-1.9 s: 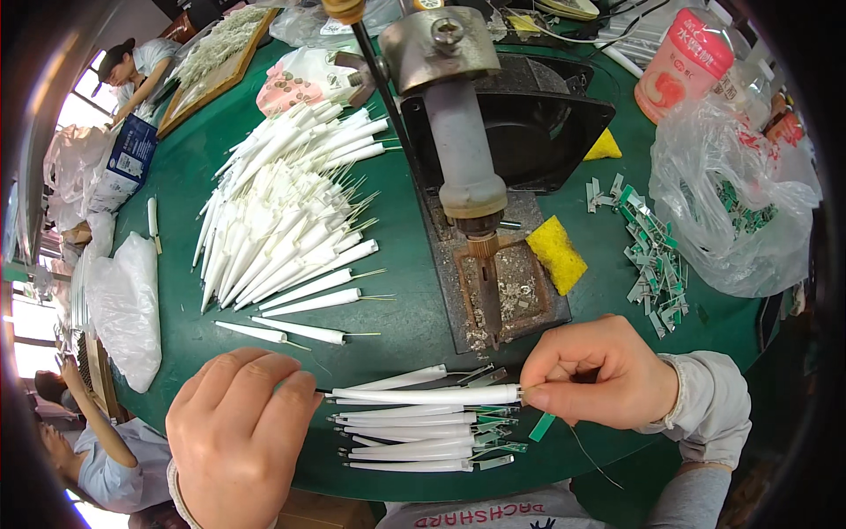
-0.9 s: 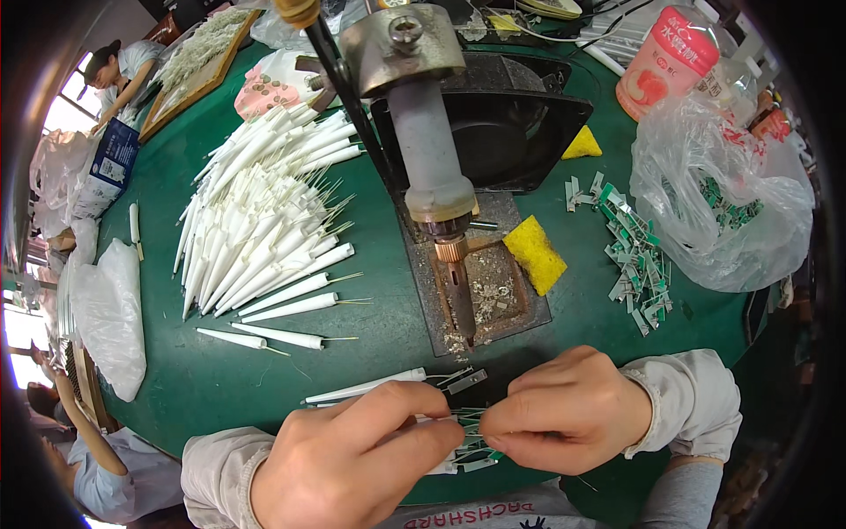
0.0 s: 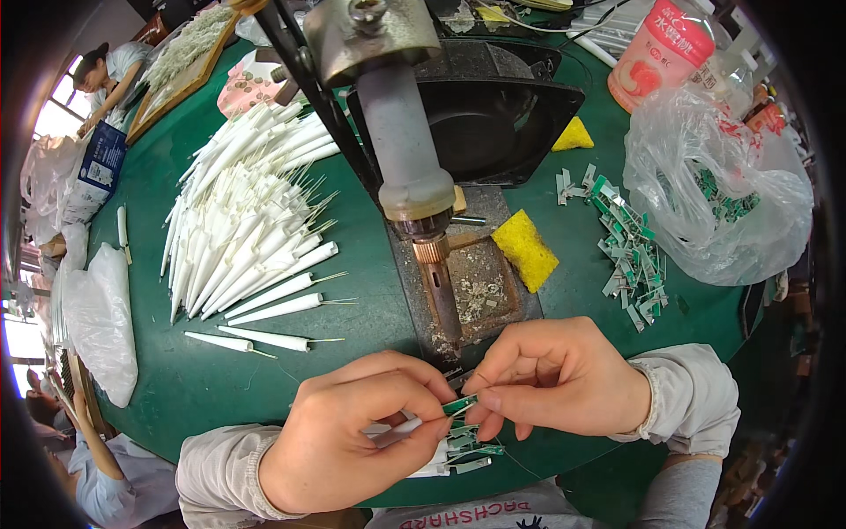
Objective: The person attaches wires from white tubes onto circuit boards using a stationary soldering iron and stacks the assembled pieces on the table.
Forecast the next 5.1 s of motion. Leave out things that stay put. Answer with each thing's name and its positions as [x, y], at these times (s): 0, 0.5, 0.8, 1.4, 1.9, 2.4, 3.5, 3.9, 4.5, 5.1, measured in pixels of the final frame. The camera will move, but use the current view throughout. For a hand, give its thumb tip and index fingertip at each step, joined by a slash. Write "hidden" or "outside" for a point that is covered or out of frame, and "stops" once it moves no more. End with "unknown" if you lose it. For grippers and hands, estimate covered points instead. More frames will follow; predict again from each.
thin solder wire: [516, 459] [516, 457] [512, 452] [526, 443] [524, 440] [535, 441] [635, 370] [601, 419] [534, 443] [535, 445]
white tube with wires: [394, 426] [383, 426] [378, 419] [364, 393] [365, 389] [362, 376] hidden hidden hidden hidden
small green circuit board: [459, 405] [457, 401] [456, 396] [457, 356] [451, 350] [442, 343] [456, 381] [456, 381] hidden hidden
white tube with wires: [270, 339] [270, 339] [270, 339] [270, 339] [270, 339] [270, 339] [225, 331] [301, 357] [388, 419] [380, 417]
small green circuit board: hidden hidden hidden hidden hidden hidden hidden [513, 339] [459, 393] [455, 398]
left hand: [434, 429]/[434, 424] [434, 423]/[435, 415] [427, 415]/[430, 410] [428, 381]/[425, 375] [427, 373]/[423, 371] [411, 374]/[410, 365] [323, 366]/[323, 347] [357, 373]/[359, 364] [436, 418]/[439, 405] [433, 414]/[432, 409]
right hand: [488, 400]/[468, 388] [491, 398]/[479, 390] [489, 397]/[476, 385] [488, 374]/[509, 359] [492, 372]/[511, 353] [492, 367]/[510, 352] [588, 223]/[594, 219] [547, 328]/[543, 320] [487, 399]/[482, 379] [487, 402]/[478, 385]

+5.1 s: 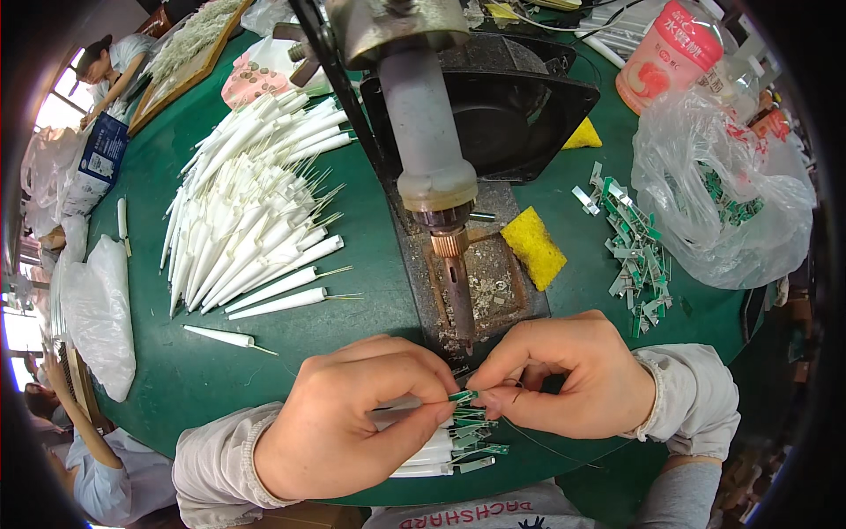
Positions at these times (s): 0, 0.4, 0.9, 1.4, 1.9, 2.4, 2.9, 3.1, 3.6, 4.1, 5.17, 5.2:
thin solder wire: [542, 444] [542, 443] [540, 444] [540, 442] [540, 443] [538, 440] [536, 431] [556, 434] [517, 436] [521, 430] [639, 370] [636, 372]
white tube with wires: [386, 415] [383, 415] [388, 418] [389, 421] [384, 419] [382, 411] [390, 384] [387, 382] [389, 382] [386, 381] hidden hidden
small green circuit board: [461, 397] [464, 393] [463, 396] [461, 397] [461, 397] [468, 388] [471, 361] [471, 349] [479, 347] [473, 341] [464, 381] [464, 381]
left hand: [439, 413]/[438, 407] [443, 411]/[443, 407] [439, 418]/[443, 413] [440, 422]/[439, 414] [440, 418]/[439, 412] [443, 407]/[443, 397] [443, 382]/[442, 374] [439, 370]/[438, 364] [442, 369]/[442, 364] [442, 364]/[438, 359] [441, 456]/[447, 444] [434, 458]/[440, 442]
right hand: [494, 401]/[485, 383] [495, 397]/[484, 380] [495, 399]/[484, 381] [490, 401]/[482, 383] [493, 401]/[485, 385] [498, 392]/[489, 379] [499, 370]/[499, 349] [508, 375]/[519, 372] [500, 368]/[512, 369] [508, 366]/[520, 366] [599, 212]/[604, 205] [600, 210]/[605, 206]

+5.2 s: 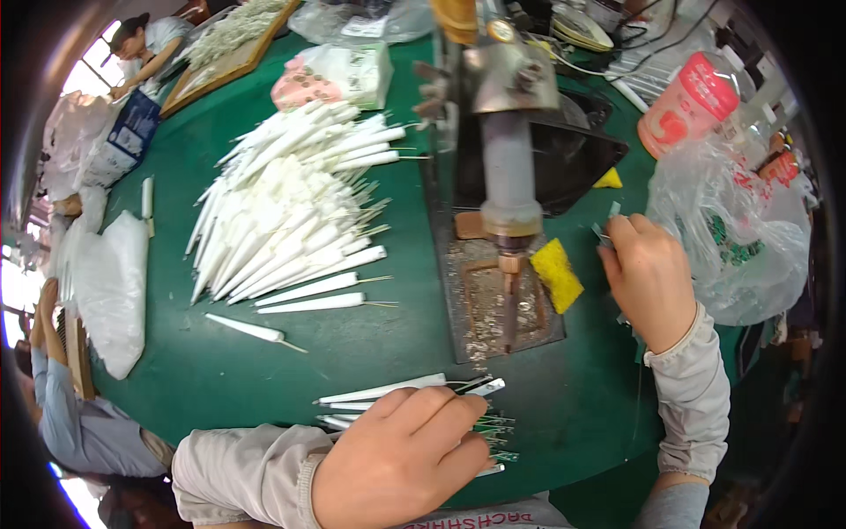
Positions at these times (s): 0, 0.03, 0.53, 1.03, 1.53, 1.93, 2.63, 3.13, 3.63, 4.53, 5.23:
thin solder wire: [638, 390] [636, 392] [615, 422] [586, 459] [558, 470] [553, 465] [543, 455] [544, 456] [541, 448] [548, 435] [543, 434]
white tube with wires: [247, 328] [247, 328] [249, 337] [312, 373] [416, 417] [438, 436] [428, 423] [429, 428] [420, 419] [424, 383] [408, 376]
small green circuit board: hidden hidden [604, 241] [496, 420] [501, 439] [495, 423] [488, 410] [485, 411] [490, 403] [493, 359] [482, 353]
left hand: [456, 458]/[465, 445] [451, 458]/[460, 442] [286, 355]/[290, 344] [457, 425]/[464, 414] [465, 458]/[479, 446] [466, 440]/[477, 426] [465, 430]/[465, 422] [463, 433]/[464, 424] [466, 420]/[469, 413] [460, 380]/[462, 373] [458, 372]/[456, 363]
right hand: [613, 246]/[618, 240] [613, 243]/[619, 240] [615, 254]/[624, 248] [523, 424]/[524, 407] [511, 441]/[501, 432] [517, 431]/[516, 420] [524, 415]/[517, 399] [523, 416]/[517, 399] [526, 405]/[520, 391] [527, 379]/[543, 363] [526, 371]/[543, 362]

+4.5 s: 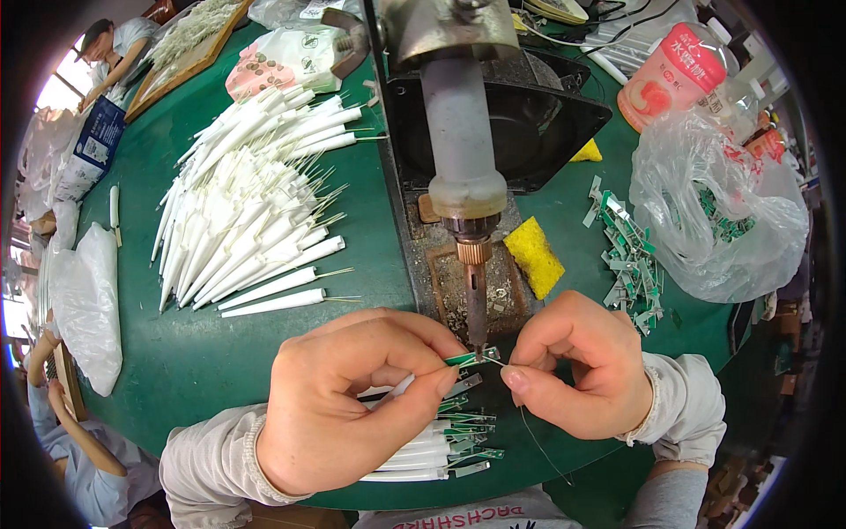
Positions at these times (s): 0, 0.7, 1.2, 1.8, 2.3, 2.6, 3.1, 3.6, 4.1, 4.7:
thin solder wire: [534, 438] [528, 437] [629, 386] [638, 381] [621, 391] [555, 455] [546, 455] stops
white tube with wires: [393, 389] [374, 383] [390, 425] hidden hidden hidden hidden hidden hidden hidden
small green circuit board: [469, 357] [455, 351] [454, 398] hidden hidden hidden hidden hidden hidden hidden
white tube with wires: [276, 303] [276, 303] [276, 303] [267, 304] [298, 312] [292, 380] [300, 415] [391, 427] [395, 423] [397, 419]
small green circuit board: hidden hidden hidden hidden [568, 246] [478, 421] [473, 431] [474, 420] [462, 395] [464, 402]
white tube with wires: [270, 287] [270, 287] [270, 287] [270, 287] [257, 292] [276, 354] stops
left hand: [434, 382]/[434, 375] [431, 374]/[427, 364] [426, 409]/[427, 408] [321, 320]/[323, 300] [330, 334]/[332, 318] [397, 416]/[418, 391] [426, 439]/[442, 434] [438, 452]/[452, 437] [437, 426]/[443, 417] [437, 422]/[444, 415]
right hand: [508, 378]/[525, 360] [506, 369]/[524, 359] [604, 251]/[602, 245] [603, 221]/[605, 219] [590, 266]/[592, 251] [500, 418]/[489, 383] [485, 421]/[478, 416] [506, 443]/[491, 431] [496, 400]/[477, 387] [495, 401]/[475, 390]

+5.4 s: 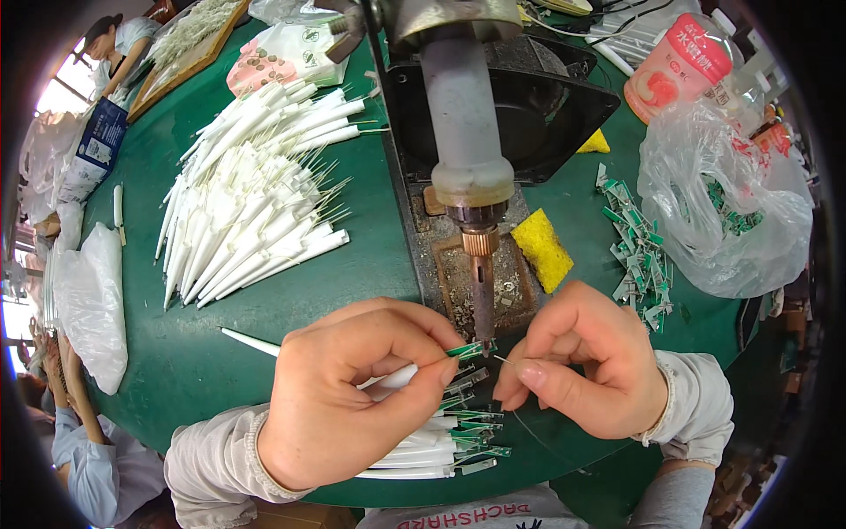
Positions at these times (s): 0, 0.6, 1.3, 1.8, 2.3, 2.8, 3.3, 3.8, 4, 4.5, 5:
thin solder wire: [533, 434] [522, 435] [572, 447] [649, 372] [649, 377] [619, 436] [557, 448] [556, 447] [555, 446] [562, 442] [544, 429]
white tube with wires: [393, 380] [394, 385] [376, 375] hidden hidden hidden hidden hidden hidden hidden hidden
white tube with wires: [259, 344] [259, 344] [259, 344] [259, 344] [269, 349] [353, 382] [408, 423] [412, 421] [404, 419] [385, 388] [387, 390]
small green circuit board: hidden hidden hidden hidden [598, 186] [518, 360] [471, 394] [470, 400] [473, 399] [471, 352] [474, 353]
left hand: [437, 377]/[438, 367] [445, 378]/[442, 371] [433, 366]/[430, 363] [446, 427]/[450, 421] [314, 378]/[316, 365] [387, 385]/[390, 375] [448, 420]/[449, 411] [449, 422]/[447, 417] [449, 414]/[446, 415] [446, 378]/[443, 373] [448, 377]/[442, 375]
right hand: [521, 372]/[537, 354] [510, 370]/[527, 354] [503, 394]/[520, 379] [601, 189]/[622, 190] [614, 204]/[624, 190] [551, 373]/[550, 351] [496, 388]/[489, 382] unknown

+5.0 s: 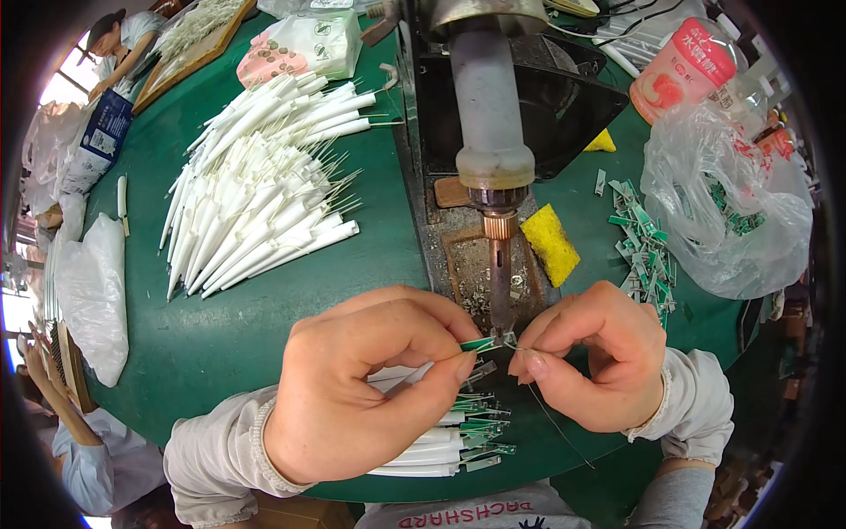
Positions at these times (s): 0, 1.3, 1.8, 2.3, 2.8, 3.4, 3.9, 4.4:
thin solder wire: [553, 421] [658, 374] [652, 371] [633, 387] [637, 432] [635, 445] [628, 451] [625, 453]
small green circuit board: hidden hidden hidden [597, 265] [535, 344] [507, 376] [500, 386] [490, 395]
white tapered tube: hidden hidden hidden [327, 238] [324, 267] [324, 305] stops
white tube with wires: hidden hidden hidden hidden [311, 243] [292, 291] [280, 301] [400, 377]
left hand: [458, 367]/[452, 365] [452, 414]/[457, 409] [333, 265]/[336, 237] [285, 266]/[291, 238] [281, 269]/[283, 252] [276, 279]/[274, 269] [310, 303]/[315, 281] [404, 414]/[426, 396]
right hand: [523, 358]/[542, 353] [615, 203]/[618, 198] [612, 210]/[615, 203] [599, 270]/[610, 258] [565, 357]/[559, 348] [542, 391]/[532, 383] [535, 400]/[525, 393] [524, 414]/[519, 400]

